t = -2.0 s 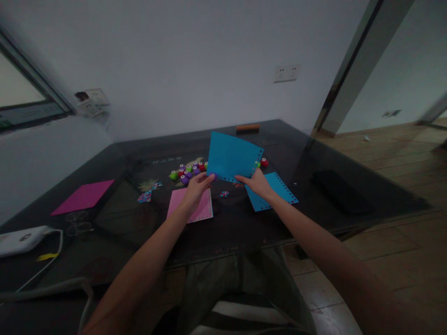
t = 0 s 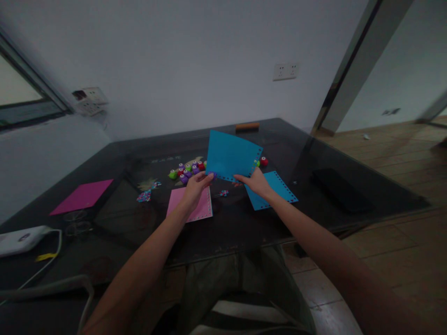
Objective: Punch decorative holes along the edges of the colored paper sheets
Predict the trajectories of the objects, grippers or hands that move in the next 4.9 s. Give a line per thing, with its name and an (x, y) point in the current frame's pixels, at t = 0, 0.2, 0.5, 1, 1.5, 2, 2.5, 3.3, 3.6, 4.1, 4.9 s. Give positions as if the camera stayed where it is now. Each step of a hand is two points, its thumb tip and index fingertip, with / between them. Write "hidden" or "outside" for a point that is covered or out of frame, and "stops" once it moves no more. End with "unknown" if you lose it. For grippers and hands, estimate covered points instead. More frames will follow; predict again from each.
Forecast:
blue paper sheet: (233, 155) (233, 156) (233, 156) (233, 155) (232, 157) (234, 156) (236, 154) (239, 149) stops
purple mini paper punch: (211, 175) (211, 175) (211, 175) (211, 175) (212, 176) (213, 176) (214, 175) (221, 184) (221, 185) (220, 186) (218, 186)
left hand: (214, 175)/(214, 174) (214, 175)/(214, 174) (214, 175)/(215, 173) (214, 175)/(215, 173) (215, 176)/(216, 174) (215, 176)/(217, 174) (215, 175)/(216, 174) (222, 183)/(225, 182) (222, 182)/(226, 183) (221, 179)/(225, 187) (220, 182)/(222, 185)
right hand: (233, 176)/(234, 174) (233, 176)/(234, 174) (232, 176)/(233, 174) (232, 176)/(233, 174) (232, 177)/(233, 176) (233, 176)/(234, 176) (234, 174)/(235, 170) (238, 169)/(240, 167) stops

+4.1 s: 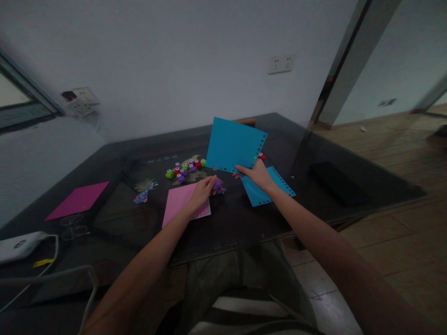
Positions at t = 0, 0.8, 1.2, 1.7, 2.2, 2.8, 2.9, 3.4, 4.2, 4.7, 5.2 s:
blue paper sheet: (235, 145) (235, 146) (234, 146) (254, 133) (279, 133) (288, 143) (289, 143) (291, 143) (278, 148) (260, 164) (259, 166)
purple mini paper punch: (217, 183) (215, 184) (211, 179) (212, 176) (219, 177) (241, 158) (241, 158) (244, 156) stops
left hand: (218, 176)/(222, 185) (217, 180)/(219, 182) (211, 173)/(215, 176) (215, 176)/(215, 170) (221, 181)/(221, 175) (243, 163)/(242, 158) (244, 162)/(242, 158) (244, 159)/(243, 156) (239, 163)/(244, 161) (242, 184)/(241, 186) (245, 187)/(241, 189)
right hand: (234, 167)/(236, 162) (233, 167)/(235, 165) (237, 162)/(236, 159) (253, 150)/(254, 148) (276, 153)/(278, 146) (283, 161)/(285, 155) (283, 161)/(285, 154) (285, 160)/(286, 154) (281, 161)/(280, 158) (268, 172)/(265, 172) (278, 164)/(280, 161)

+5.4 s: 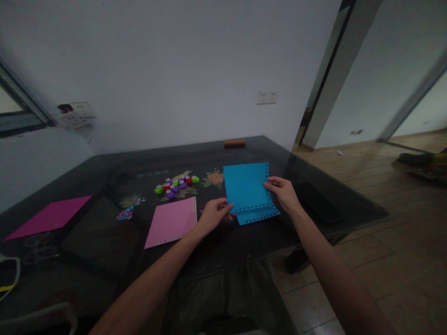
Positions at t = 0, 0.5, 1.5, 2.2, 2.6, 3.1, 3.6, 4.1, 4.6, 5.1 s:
blue paper sheet: (247, 187) (252, 196) (253, 200) stops
left hand: (234, 204)/(232, 211) (228, 205)/(231, 205) (238, 217)/(237, 205) (237, 217)/(236, 206) (237, 217)/(237, 205) (238, 217)/(236, 205) (237, 217)/(237, 205) (236, 214)/(237, 204) (180, 190)/(185, 188) (166, 204)/(168, 199)
right hand: (264, 184)/(265, 181) (267, 190)/(266, 182) (267, 196)/(264, 186) (267, 194)/(268, 189) (268, 194)/(266, 191) (268, 194)/(265, 191) (267, 194)/(265, 191) (267, 194)/(265, 191) (251, 184)/(249, 183) (195, 193)/(194, 192)

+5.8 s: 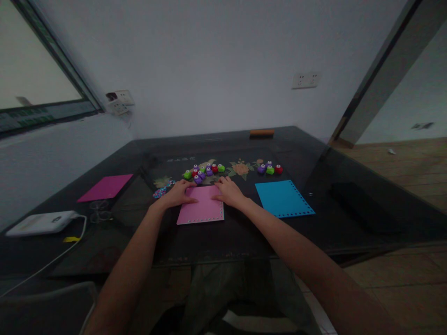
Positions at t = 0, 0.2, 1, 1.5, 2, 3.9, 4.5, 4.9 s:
light pink paper sheet: (201, 205) (201, 204) (202, 202) (201, 201) (206, 185) (188, 161) (190, 158) (195, 158)
left hand: (197, 201)/(196, 188) (197, 201)/(197, 189) (191, 190)/(190, 186) (189, 183)/(188, 183) (186, 174)/(187, 176) (198, 180)/(197, 181) stops
right hand: (212, 198)/(214, 186) (212, 199)/(214, 187) (217, 190)/(219, 191) (217, 186)/(219, 190) (218, 182)/(216, 181) unknown

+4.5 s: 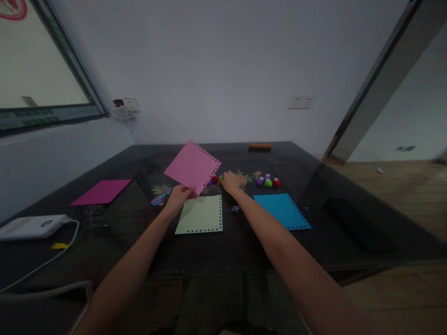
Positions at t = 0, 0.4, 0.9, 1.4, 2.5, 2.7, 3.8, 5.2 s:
light pink paper sheet: (193, 167) (198, 168) (219, 161) (220, 165) (225, 170) stops
green mini paper punch: (221, 179) (226, 179) (241, 188) (238, 192) (239, 194) stops
left hand: (198, 187)/(196, 190) (200, 187)/(199, 191) (221, 183)/(220, 185) (224, 188)/(223, 190) (227, 193)/(227, 195) stops
right hand: (221, 181)/(224, 177) (225, 182)/(227, 180) (234, 194)/(237, 186) (235, 196)/(235, 189) (231, 198)/(232, 192) stops

